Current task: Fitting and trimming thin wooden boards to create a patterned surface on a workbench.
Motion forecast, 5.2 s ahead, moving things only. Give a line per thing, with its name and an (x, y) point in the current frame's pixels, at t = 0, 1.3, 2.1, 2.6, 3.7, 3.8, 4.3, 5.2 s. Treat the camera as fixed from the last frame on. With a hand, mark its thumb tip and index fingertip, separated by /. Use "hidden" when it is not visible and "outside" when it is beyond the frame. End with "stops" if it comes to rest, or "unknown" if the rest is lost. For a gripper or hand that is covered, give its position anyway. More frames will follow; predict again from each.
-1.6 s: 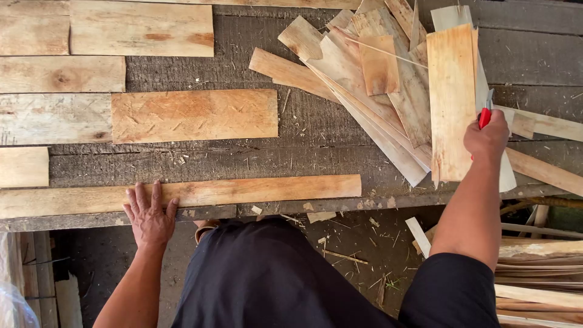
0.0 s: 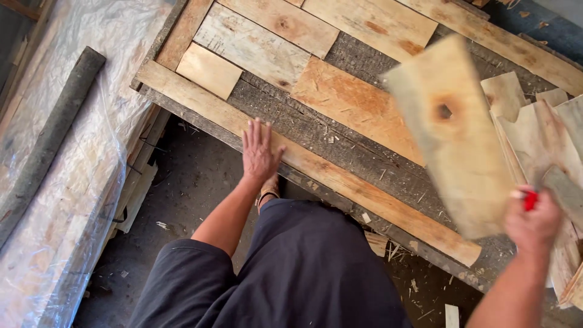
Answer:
pale thin wooden board with a dark knot hole: (453, 137) (305, 111) (359, 73) (325, 116) (254, 113) (255, 112) (273, 125) (300, 129)
red utility knife: (530, 198) (362, 108) (312, 145) (340, 183) (331, 158) (331, 159) (339, 186) (370, 190)
left hand: (286, 145)/(270, 120) (229, 109)/(221, 89) (270, 124)/(274, 118) (251, 102)/(255, 95) (187, 80)/(190, 75) (189, 80)/(191, 77) (202, 88)/(207, 85) (211, 116)/(220, 104)
right hand: (517, 198)/(519, 199) (354, 113)/(356, 110) (308, 129)/(312, 127) (378, 167)/(367, 156) (318, 151)/(324, 151) (318, 153)/(324, 152) (333, 171)/(346, 170) (367, 174)/(377, 173)

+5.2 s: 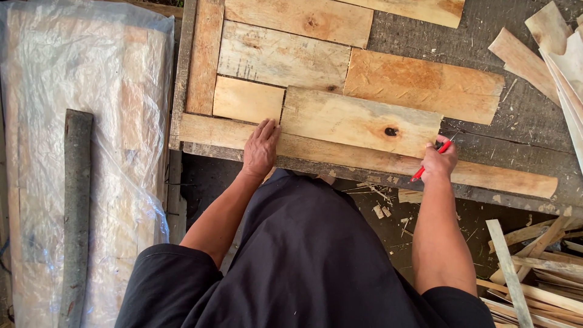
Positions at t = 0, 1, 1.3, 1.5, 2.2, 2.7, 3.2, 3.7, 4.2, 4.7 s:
pale thin wooden board with a dark knot hole: (361, 123) (356, 122) (356, 122) (356, 122) (355, 132) (350, 131) stops
red utility knife: (435, 156) (431, 155) (432, 155) (432, 157) (438, 154) (395, 139) (383, 132) stops
left hand: (272, 141)/(277, 125) (272, 140)/(278, 126) (272, 140)/(278, 126) (273, 139)/(278, 125) (312, 133)/(311, 121) (369, 151)/(369, 130) (364, 155)/(368, 131) stops
right hand: (428, 142)/(437, 138) (423, 142)/(431, 137) (423, 141)/(430, 136) (423, 144)/(430, 139) (426, 146)/(433, 140) (391, 144)/(397, 134) (382, 140)/(388, 122) (382, 140)/(387, 123) (382, 140)/(387, 123) (386, 136)/(387, 120)

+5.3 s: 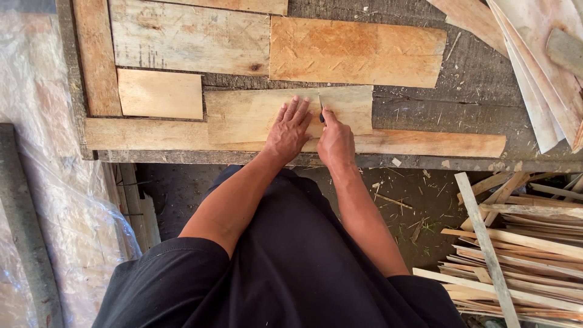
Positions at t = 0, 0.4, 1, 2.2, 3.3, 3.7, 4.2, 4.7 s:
pale thin wooden board with a dark knot hole: (289, 114) (290, 114) (289, 115) (290, 120) (286, 84) stops
red utility knife: (322, 118) (324, 128) (325, 138) (391, 128) (323, 113) (322, 118) (320, 122) (321, 127)
left hand: (310, 138)/(310, 112) (311, 138)/(310, 112) (311, 139)/(311, 112) (216, 112)/(187, 113) (312, 135)/(311, 111) (312, 137)/(314, 109) (312, 138)/(313, 109) (308, 135)/(313, 108)
right hand: (326, 127)/(325, 108) (327, 137)/(327, 117) (329, 149)/(329, 130) (378, 130)/(386, 124) (322, 123)/(329, 100) (323, 126)/(329, 104) (322, 130)/(326, 108) (322, 138)/(326, 114)

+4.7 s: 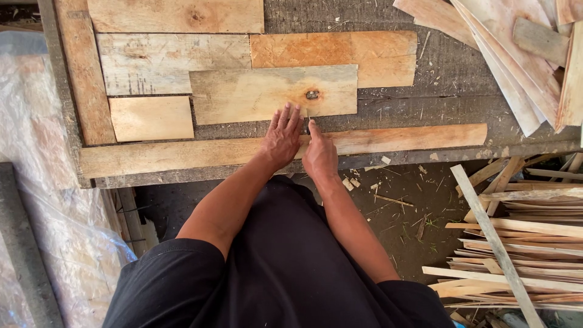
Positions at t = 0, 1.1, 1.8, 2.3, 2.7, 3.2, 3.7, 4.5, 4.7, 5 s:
red utility knife: (309, 133) (317, 127) (312, 126) (310, 126) (308, 129) (309, 136) (319, 124) (311, 107) (311, 108) (312, 116)
left hand: (298, 143)/(300, 117) (302, 147)/(301, 118) (303, 146)/(301, 117) (303, 144)/(301, 116) (302, 144)/(300, 116) (302, 145)/(301, 116) (296, 133)/(301, 116) (292, 123)/(300, 104) stops
right hand: (311, 143)/(312, 120) (318, 136)/(319, 115) (313, 135)/(315, 112) (312, 131)/(314, 108) (311, 133)/(312, 112) (313, 145)/(313, 126) (318, 136)/(319, 115) (313, 117)/(315, 95) (313, 118)/(315, 97) (314, 125)/(314, 104)

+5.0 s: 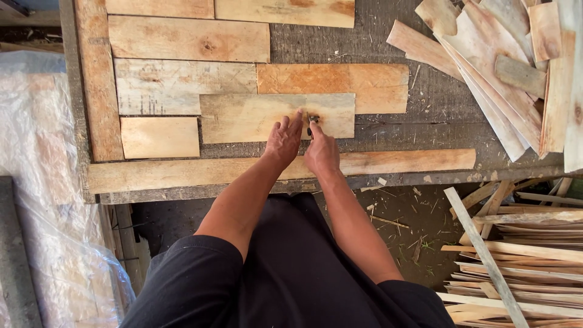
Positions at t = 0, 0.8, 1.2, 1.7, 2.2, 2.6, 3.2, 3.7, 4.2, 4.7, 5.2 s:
red utility knife: (311, 131) (311, 137) (310, 142) (315, 159) (312, 116) (311, 115) (312, 118) (310, 133) (317, 124) (310, 119) (310, 125)
right hand: (313, 140)/(313, 120) (312, 146)/(314, 125) (313, 155)/(313, 131) (321, 167)/(318, 146) (311, 125)/(314, 103) (310, 125)/(314, 104) (312, 128)/(314, 108) (312, 143)/(314, 123) (316, 131)/(318, 111) (310, 126)/(314, 105) (312, 136)/(311, 115)

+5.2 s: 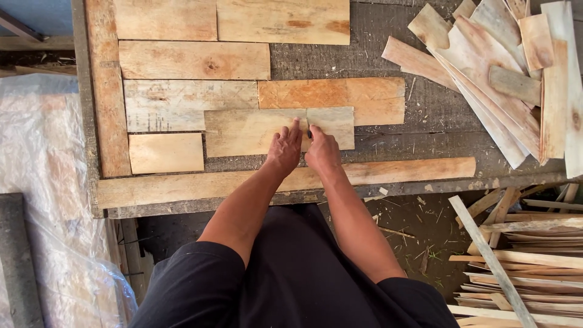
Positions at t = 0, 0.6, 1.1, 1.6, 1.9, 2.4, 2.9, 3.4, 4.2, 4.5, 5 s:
red utility knife: (311, 134) (309, 148) (320, 158) (378, 133) (376, 139) stops
right hand: (314, 145)/(313, 124) (313, 157)/(312, 137) (322, 169)/(324, 150) (367, 145)/(382, 129) (347, 129)/(353, 124) (321, 129)/(324, 134) (345, 133)/(349, 132) (330, 132)/(334, 130) (342, 131)/(346, 128) (341, 131)/(343, 131) (342, 127)/(347, 122)

